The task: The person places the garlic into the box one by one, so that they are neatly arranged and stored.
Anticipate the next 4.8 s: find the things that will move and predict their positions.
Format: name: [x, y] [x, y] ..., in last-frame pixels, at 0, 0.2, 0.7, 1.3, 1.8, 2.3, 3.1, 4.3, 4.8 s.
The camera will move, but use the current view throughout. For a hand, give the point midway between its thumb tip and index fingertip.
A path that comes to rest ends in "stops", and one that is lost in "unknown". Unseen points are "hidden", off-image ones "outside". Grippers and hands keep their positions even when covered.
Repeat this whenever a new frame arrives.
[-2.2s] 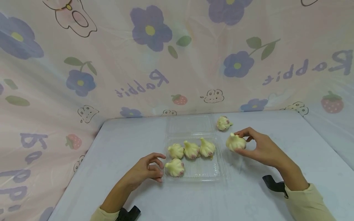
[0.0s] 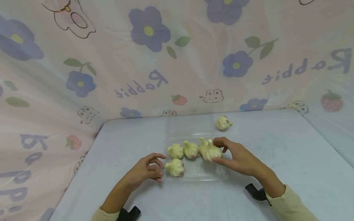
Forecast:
white garlic bulb: [212, 152] [209, 152] [198, 160] [195, 166] stops
right hand: [215, 152] [212, 151] [199, 160] [195, 167] [197, 169] stops

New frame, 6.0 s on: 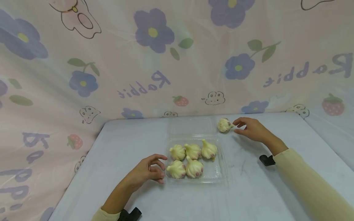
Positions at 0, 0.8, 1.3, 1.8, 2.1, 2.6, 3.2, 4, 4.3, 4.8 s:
white garlic bulb: [224, 125] [224, 125] [223, 125] [224, 127] [226, 129] [233, 134] [246, 146] [239, 158] stops
right hand: [237, 128] [235, 125] [233, 128] [235, 128] [238, 128] [244, 133] [254, 142] [240, 159] [239, 162] [244, 161]

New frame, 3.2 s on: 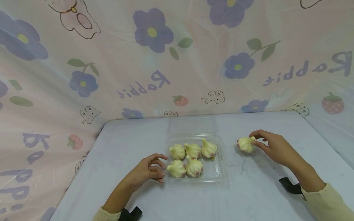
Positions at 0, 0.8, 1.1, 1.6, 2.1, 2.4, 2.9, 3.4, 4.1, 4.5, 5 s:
white garlic bulb: [246, 145] [239, 157] [239, 158] [240, 159] [239, 158] [239, 158] [239, 159] [239, 158] [239, 158] [240, 158] [239, 154]
right hand: [254, 141] [240, 158] [239, 161] [244, 160] [241, 159] [240, 161] [243, 159] [242, 161] [245, 159] [244, 160] [245, 156]

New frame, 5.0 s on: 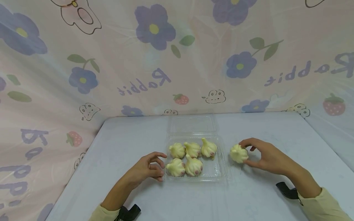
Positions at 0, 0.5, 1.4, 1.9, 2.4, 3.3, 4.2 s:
white garlic bulb: [239, 153] [239, 150] [240, 148] [240, 148] [237, 148] [235, 149] [229, 154]
right hand: [245, 156] [246, 152] [246, 150] [246, 151] [244, 150] [242, 151] [236, 155]

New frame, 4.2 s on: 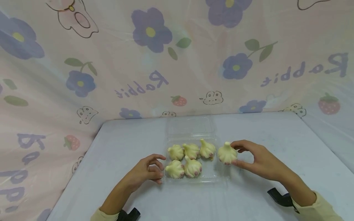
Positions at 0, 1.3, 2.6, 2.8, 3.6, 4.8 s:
white garlic bulb: [227, 154] [213, 161] [211, 165] [211, 164] [210, 161] [210, 161]
left hand: [166, 168] [167, 167] [167, 167] [167, 167] [166, 166] [169, 127]
right hand: [234, 155] [217, 163] [214, 167] [215, 165] [225, 161] [226, 164]

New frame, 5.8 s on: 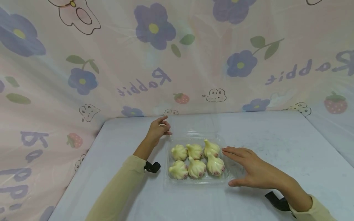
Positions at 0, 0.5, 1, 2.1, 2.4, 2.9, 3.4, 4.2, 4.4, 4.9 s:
clear plastic clamshell box: [196, 150] [196, 147] [196, 144] [197, 143] [198, 143] [200, 142] [204, 138] [207, 140] stops
left hand: [171, 122] [172, 119] [172, 113] [165, 100] [165, 103] [168, 116] [174, 124] [177, 151] [177, 156] [178, 155]
right hand: [228, 169] [228, 168] [225, 172] [230, 147] [237, 105] [235, 106] [243, 119] [245, 153] [244, 157] [242, 161]

